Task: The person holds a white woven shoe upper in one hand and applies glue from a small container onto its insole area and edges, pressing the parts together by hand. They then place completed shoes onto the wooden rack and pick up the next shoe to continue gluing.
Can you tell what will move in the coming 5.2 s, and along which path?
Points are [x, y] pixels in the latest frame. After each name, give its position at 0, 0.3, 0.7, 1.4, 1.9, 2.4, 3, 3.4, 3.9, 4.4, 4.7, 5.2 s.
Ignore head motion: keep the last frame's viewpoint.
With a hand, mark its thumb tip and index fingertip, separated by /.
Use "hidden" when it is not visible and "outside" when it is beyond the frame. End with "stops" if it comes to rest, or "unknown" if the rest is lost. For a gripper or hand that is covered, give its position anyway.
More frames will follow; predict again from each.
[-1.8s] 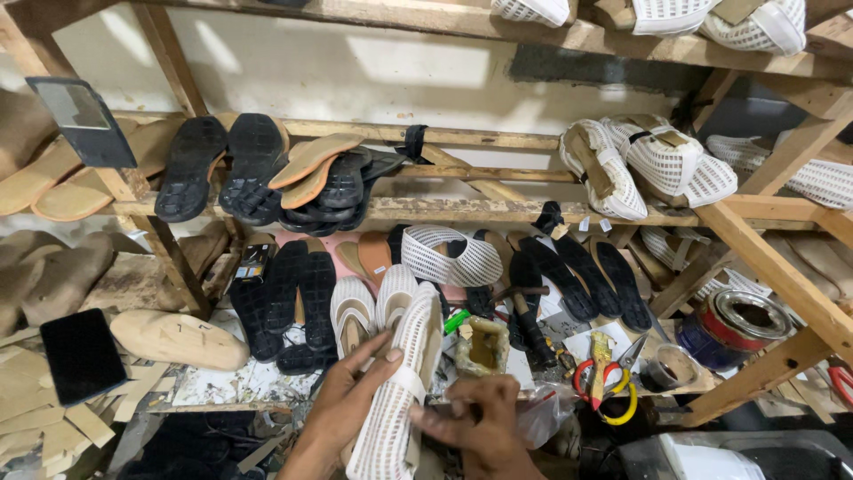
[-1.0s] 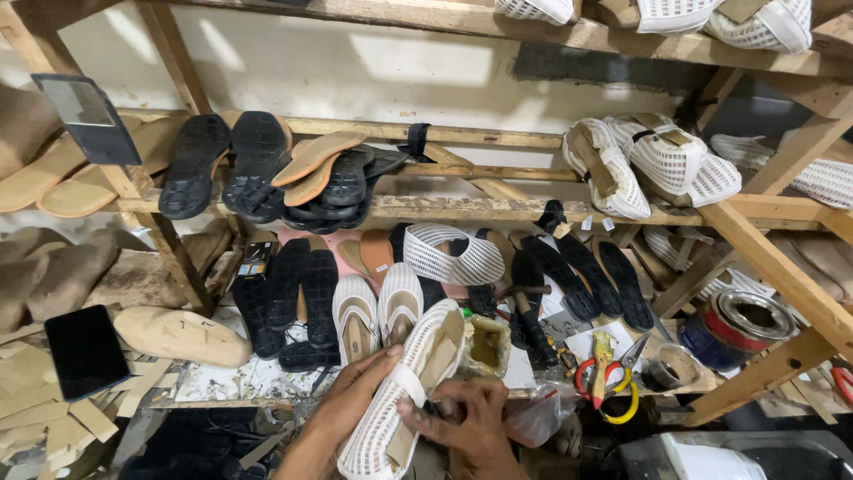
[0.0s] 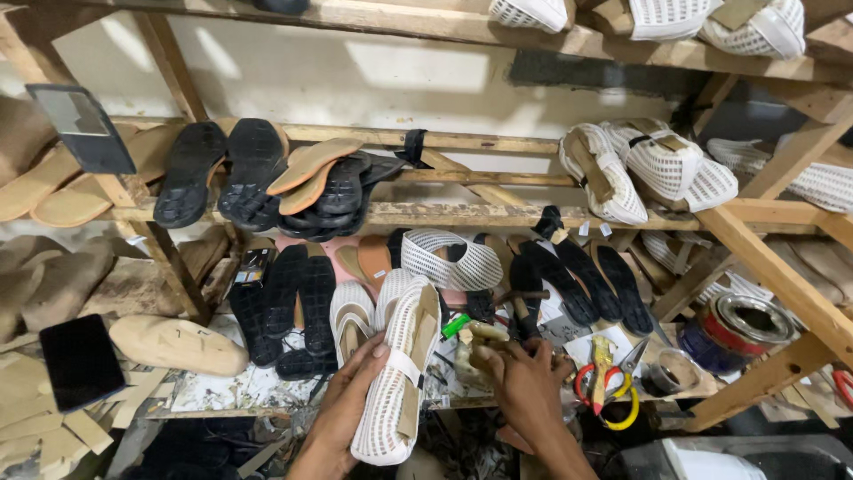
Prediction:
white woven shoe on a last: [399, 369] [407, 366] [406, 365] [405, 369] [398, 360] [395, 346] [386, 361] [404, 360] [406, 366] stops
left hand: [383, 351]/[393, 336] [395, 349]/[395, 333] [398, 349]/[392, 329] [396, 347]/[399, 331] [378, 342]/[401, 335] [372, 372]/[386, 355] [379, 400]/[364, 344] [397, 394]/[391, 347] [389, 384]/[396, 353] [396, 388]/[397, 350] [404, 395]/[402, 350] [405, 395]/[405, 343]
right hand: [484, 358]/[486, 352] [448, 424]/[431, 379] [453, 422]/[419, 380] [460, 414]/[426, 378] [405, 445]/[439, 369] [419, 376]/[457, 304] [486, 354]/[488, 346] [463, 421]/[444, 364] [457, 412]/[431, 362] [453, 410]/[425, 375] [447, 407]/[429, 383] [471, 404]/[442, 382]

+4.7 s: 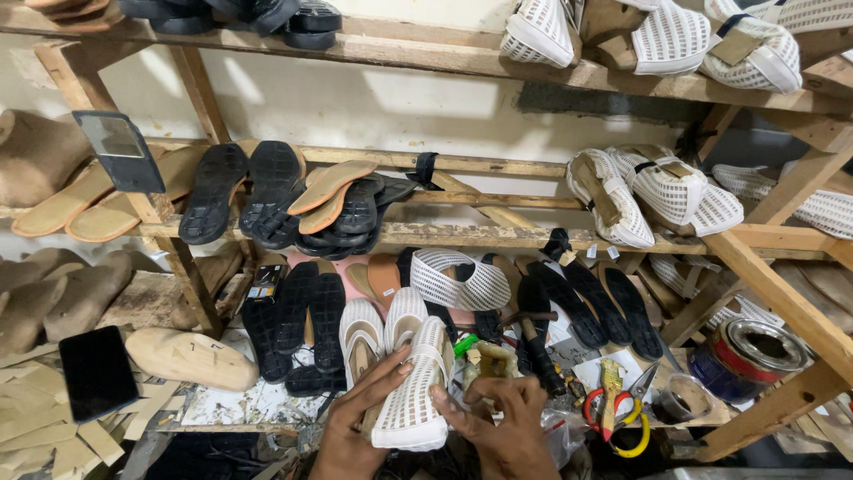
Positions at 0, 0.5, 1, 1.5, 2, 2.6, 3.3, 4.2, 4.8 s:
white woven shoe on a last: [417, 384] [418, 381] [413, 378] [411, 378] [408, 381] [396, 371] [409, 405] [421, 408] [417, 415]
left hand: [410, 414]/[410, 368] [412, 414]/[413, 361] [420, 417]/[405, 358] [419, 422]/[400, 356] [412, 425]/[397, 356] [343, 360]/[362, 343] [394, 361]/[400, 353] [418, 364]/[411, 349] [414, 367]/[417, 367]
right hand: [454, 428]/[436, 402] [478, 425]/[449, 401] [484, 422]/[448, 402] [459, 406]/[438, 387] [457, 410]/[429, 371] [484, 377]/[474, 341] [494, 366]/[489, 366] [479, 400]/[460, 357] [492, 400]/[461, 371]

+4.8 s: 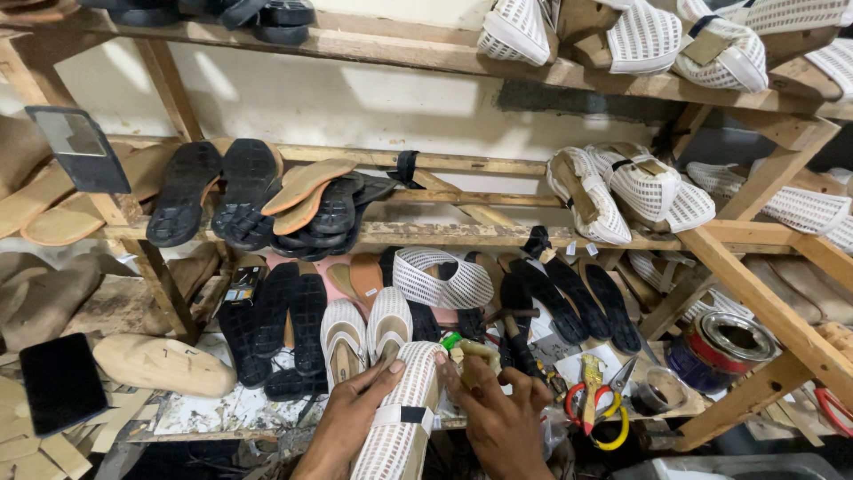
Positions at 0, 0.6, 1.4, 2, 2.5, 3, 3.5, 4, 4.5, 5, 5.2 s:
white woven shoe on a last: [401, 416] [398, 423] [386, 410] [399, 400] [401, 401] [403, 402] [400, 399] [398, 414] [383, 411] stops
left hand: [397, 368]/[401, 367] [389, 377]/[407, 392] [361, 396]/[372, 364] [378, 373]/[387, 357] [386, 367]/[390, 355] [391, 373]/[391, 350] [390, 366]/[379, 350] [383, 377]/[398, 367] [364, 386]/[388, 377] [357, 402]/[375, 385] [362, 389]/[390, 370]
right hand: [475, 398]/[444, 370] [465, 411]/[429, 397] [461, 386]/[467, 369] [485, 363]/[463, 364] [469, 401]/[446, 356] [456, 419]/[431, 376] [445, 431]/[427, 403] [476, 397]/[444, 369] [435, 437]/[404, 410] [461, 417]/[427, 377] [455, 414]/[430, 376]

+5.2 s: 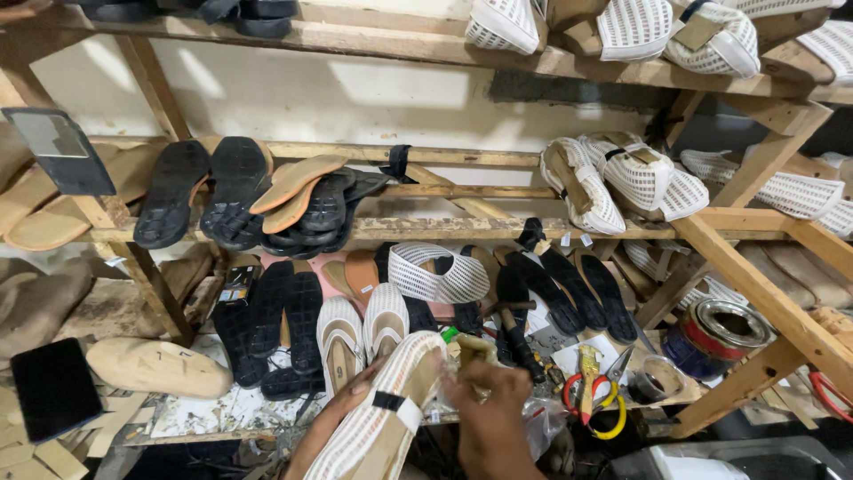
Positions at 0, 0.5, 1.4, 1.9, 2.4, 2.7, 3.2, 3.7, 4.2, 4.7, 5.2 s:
white woven shoe on a last: [380, 412] [377, 406] [388, 389] [393, 388] [395, 393] [397, 395] [376, 388] [393, 392] stops
left hand: [360, 386]/[388, 366] [361, 397]/[371, 371] [361, 373]/[361, 344] [373, 375]/[367, 341] [376, 381]/[369, 344] [377, 381]/[372, 349] [346, 379]/[364, 360] [372, 370]/[371, 349] [373, 368]/[371, 347] [371, 367]/[368, 345] [375, 371]/[369, 352]
right hand: [454, 408]/[427, 372] [446, 419]/[412, 395] [475, 369]/[473, 370] [451, 416]/[414, 389] [420, 440]/[397, 418] [416, 445]/[399, 434] [461, 373]/[463, 355] [436, 441]/[411, 395] [425, 432]/[395, 410] [436, 434]/[395, 417] [428, 436]/[397, 408]

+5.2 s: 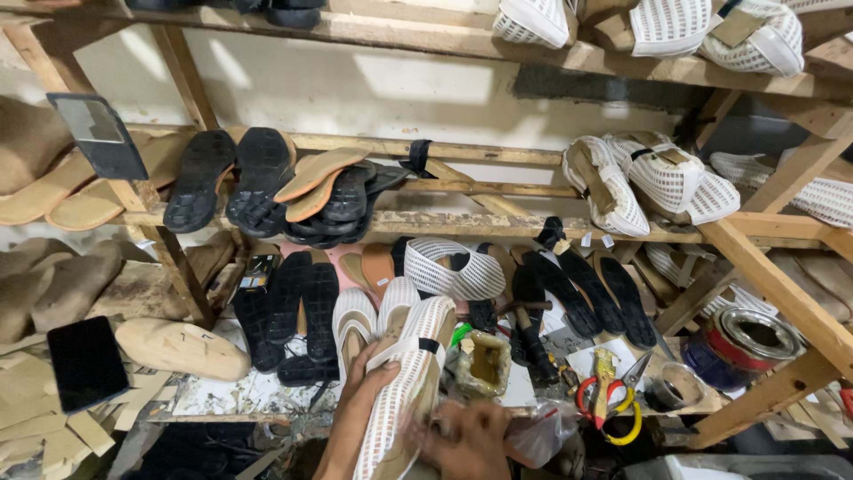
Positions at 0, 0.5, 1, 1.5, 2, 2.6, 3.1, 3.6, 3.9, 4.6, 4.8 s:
white woven shoe on a last: [405, 387] [409, 394] [397, 383] [409, 382] [412, 386] [414, 388] [417, 392] [442, 350] [404, 375] [412, 397] [426, 406]
left hand: [388, 363]/[383, 345] [390, 364]/[397, 346] [368, 360]/[403, 352] [395, 351]/[395, 335] [395, 354]/[383, 346] [402, 352]/[379, 340] [402, 356]/[388, 346] [421, 373]/[388, 333] [404, 403]/[396, 361] [427, 422]/[384, 364] [432, 424]/[410, 378]
right hand: [438, 430]/[409, 400] [428, 438]/[393, 425] [472, 369]/[485, 366] [442, 443]/[420, 401] [431, 440]/[414, 423] [418, 446]/[401, 445] [420, 453]/[410, 442] [428, 369]/[508, 330] [456, 338]/[474, 280] [502, 371]/[481, 372] [448, 400]/[453, 378]

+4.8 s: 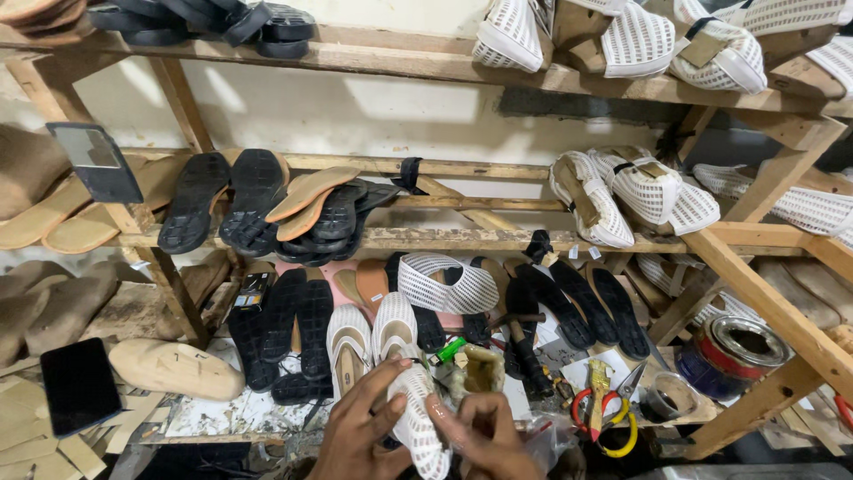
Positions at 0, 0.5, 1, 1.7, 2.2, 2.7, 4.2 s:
left hand: [426, 439]/[401, 393] [421, 447]/[405, 402] [421, 452]/[405, 405] [430, 462]/[402, 383] [422, 468]/[404, 383] [418, 469]/[391, 373] [391, 423]/[402, 390]
right hand: [442, 415]/[448, 393] [440, 441]/[425, 426] [437, 435]/[427, 426] [453, 442]/[431, 446] [435, 437]/[427, 431] [454, 430]/[427, 415] [464, 423]/[433, 379]

